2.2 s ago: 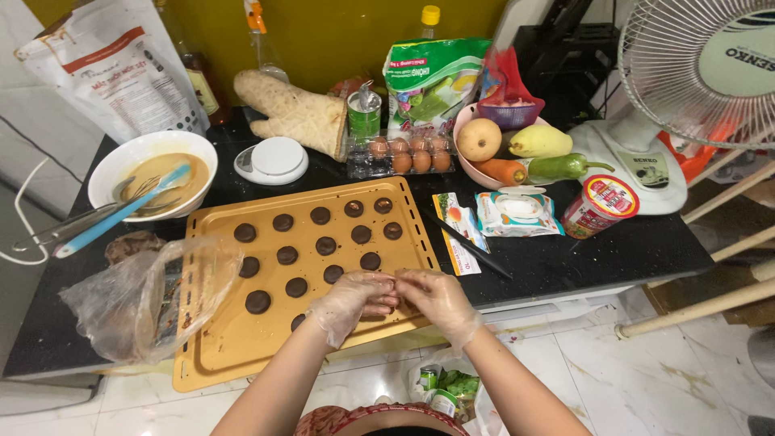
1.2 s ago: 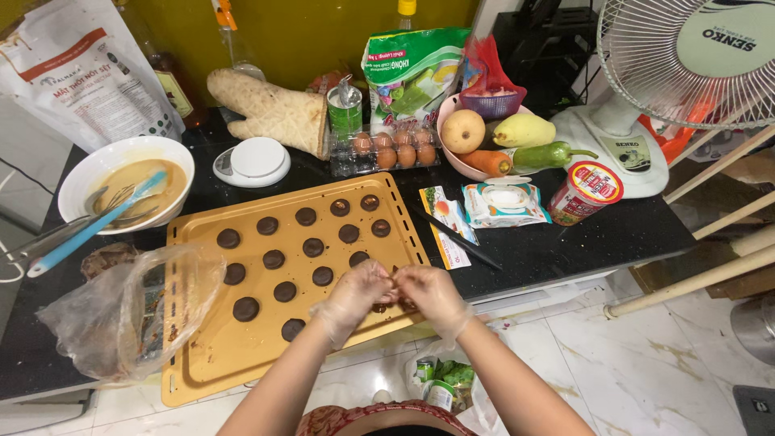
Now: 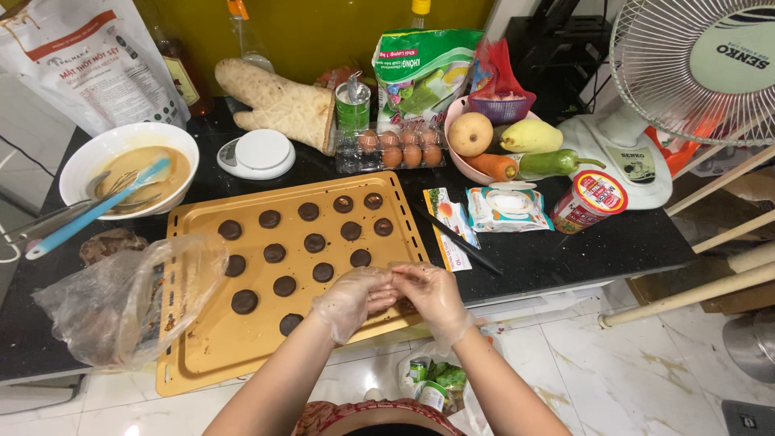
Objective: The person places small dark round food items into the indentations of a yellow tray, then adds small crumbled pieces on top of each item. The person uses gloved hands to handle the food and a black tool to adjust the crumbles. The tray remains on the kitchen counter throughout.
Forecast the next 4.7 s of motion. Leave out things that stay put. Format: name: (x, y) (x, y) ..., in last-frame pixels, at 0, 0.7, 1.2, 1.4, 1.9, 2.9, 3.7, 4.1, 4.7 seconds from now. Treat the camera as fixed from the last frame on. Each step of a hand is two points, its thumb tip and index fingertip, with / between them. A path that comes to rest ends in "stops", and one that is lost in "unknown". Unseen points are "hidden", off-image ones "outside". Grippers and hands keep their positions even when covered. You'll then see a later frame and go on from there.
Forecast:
small brown nut piece: hidden hidden hidden hidden (333, 234) hidden (350, 232) stops
left hand: (387, 274)/(392, 278) (394, 279)/(389, 284) (385, 280)/(387, 283) (379, 275)/(383, 276) (334, 229)/(334, 226) (350, 228)/(347, 226) (359, 267)/(365, 267) (392, 291)/(391, 307) (394, 292)/(400, 313)
right hand: (396, 283)/(392, 272) (397, 288)/(398, 284) (393, 297)/(400, 296) (399, 286)/(402, 285) (407, 294)/(412, 286) (412, 286)/(413, 282) (378, 302)/(377, 294) (392, 305)/(392, 294) (395, 307)/(397, 303)

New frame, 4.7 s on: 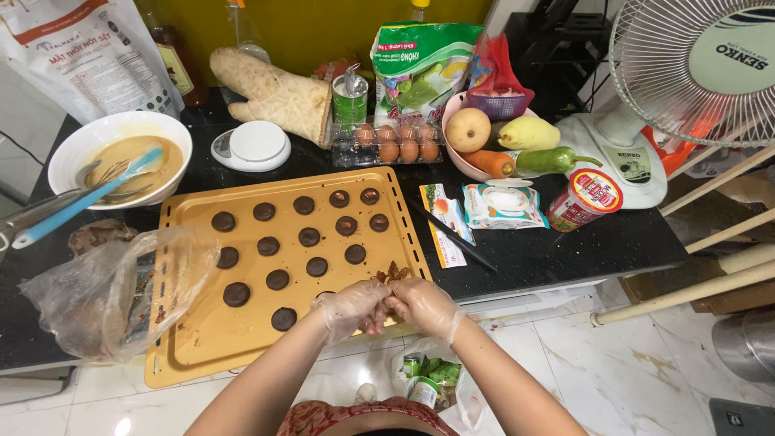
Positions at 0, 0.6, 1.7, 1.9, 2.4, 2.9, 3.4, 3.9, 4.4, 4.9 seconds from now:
small brown nut piece: (387, 288) (389, 283) (353, 250) (355, 252) stops
left hand: (388, 286)/(394, 308) (390, 282)/(386, 295) (352, 255)/(350, 247) (355, 252)/(355, 246) (350, 256)/(352, 251) (372, 253)/(368, 272) (380, 261)/(384, 279) (380, 274)/(390, 295) (387, 285)/(392, 301) (381, 281)/(386, 304)
right hand: (388, 302)/(391, 297) (391, 296)/(389, 282) (395, 284)/(396, 277) (394, 283)/(396, 275) (400, 275)/(397, 262) (387, 280)/(385, 261) (388, 288)/(387, 264) (386, 293)/(380, 272) (383, 298)/(384, 292) (381, 300)/(382, 280)

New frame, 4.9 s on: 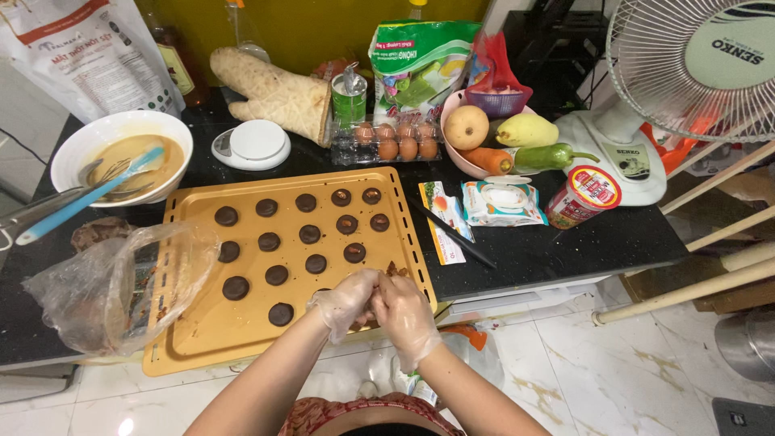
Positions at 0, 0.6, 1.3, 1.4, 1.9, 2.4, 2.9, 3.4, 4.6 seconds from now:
left hand: (379, 276)/(383, 299) (382, 282)/(382, 295) (368, 276)/(360, 275) (379, 295)/(369, 284) (381, 293)/(375, 282) (357, 270)/(363, 275) (374, 261)/(387, 275) (379, 281)/(379, 289) (378, 270)/(386, 279)
right hand: (378, 295)/(380, 275) (377, 293)/(381, 294) (398, 287)/(398, 281) (402, 284)/(397, 278) (384, 285)/(386, 273) (378, 292)/(365, 273) (382, 274)/(378, 262) (386, 285)/(390, 282) (383, 282)/(384, 270)

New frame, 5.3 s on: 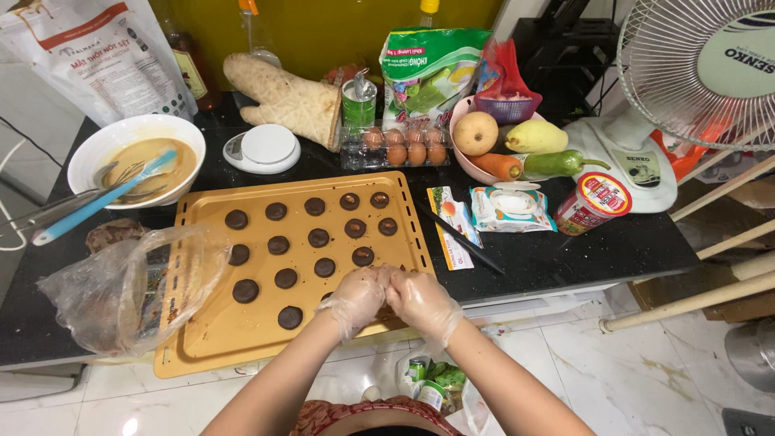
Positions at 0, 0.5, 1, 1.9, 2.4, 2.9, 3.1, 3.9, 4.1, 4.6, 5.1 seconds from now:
small brown nut piece: hidden hidden hidden (387, 265) (393, 265) (394, 267) (400, 273) (326, 247) (308, 241) (324, 264) (326, 266)
left hand: (384, 289)/(387, 276) (385, 282)/(379, 284) (384, 263)/(378, 291) (384, 254)/(387, 279) (387, 257)/(391, 276) (386, 255)/(390, 278) (396, 271)/(397, 282) (371, 252)/(378, 255) (313, 248)/(315, 240) (321, 271)/(327, 259) (325, 266)/(326, 262)
right hand: (388, 285)/(389, 282) (382, 283)/(384, 282) (383, 284)/(385, 283) (393, 277)/(391, 266) (400, 268)/(391, 269) (404, 275)/(397, 266) (407, 280)/(402, 272) (418, 274)/(413, 270) (419, 276)/(415, 270) (414, 276)/(414, 272) (426, 273)/(424, 268)

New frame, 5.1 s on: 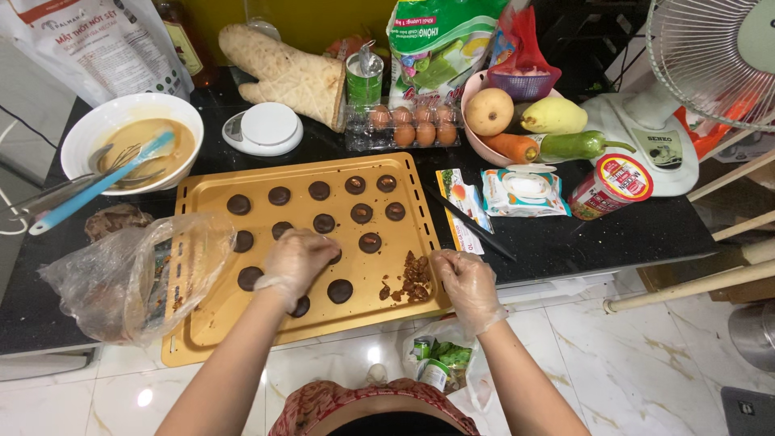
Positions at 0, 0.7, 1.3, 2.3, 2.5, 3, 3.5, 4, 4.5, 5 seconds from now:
left hand: (333, 253)/(334, 247) (304, 219)/(313, 221) (407, 254)/(416, 269) (404, 248)/(417, 260) (405, 250)/(417, 267) (390, 235)/(413, 262) (413, 260)/(422, 256) (404, 245)/(414, 254) (412, 249)/(424, 267) (404, 248)/(416, 269)
right hand: (438, 259)/(436, 253) (402, 293)/(408, 280) (415, 276)/(416, 250) (412, 254)/(403, 254) (422, 261)/(413, 254) (433, 258)/(424, 245) (428, 260)/(424, 248) (425, 258)/(423, 242) (415, 265)/(417, 246) (402, 267)/(406, 254)

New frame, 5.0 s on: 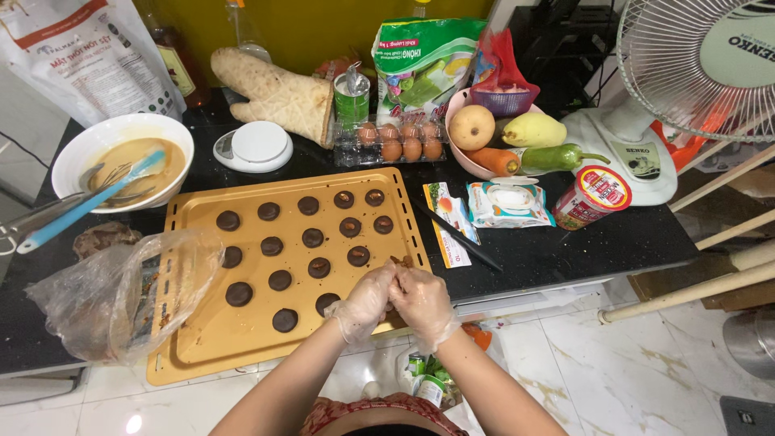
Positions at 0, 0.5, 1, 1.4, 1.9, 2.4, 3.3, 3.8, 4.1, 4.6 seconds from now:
black knife: (458, 236) (458, 236) (458, 236) (458, 236) (458, 236) (454, 237) (382, 276) (378, 260) (396, 268) (403, 252)
left hand: (390, 262)/(403, 282) (388, 267)/(401, 289) (376, 258)/(384, 286) (378, 257)/(369, 295) (382, 255)/(394, 281) (370, 256)/(374, 274) (390, 255)/(399, 269) (377, 256)/(396, 263) (389, 261)/(391, 277) (388, 266)/(386, 288)
right hand: (387, 280)/(391, 267) (388, 283)/(389, 270) (421, 255)/(402, 264) (391, 292)/(382, 267) (395, 266)/(385, 266) (460, 254)/(463, 233) (395, 306)/(396, 261) (391, 287)/(383, 260) (409, 281)/(394, 258) (392, 280)/(391, 273)

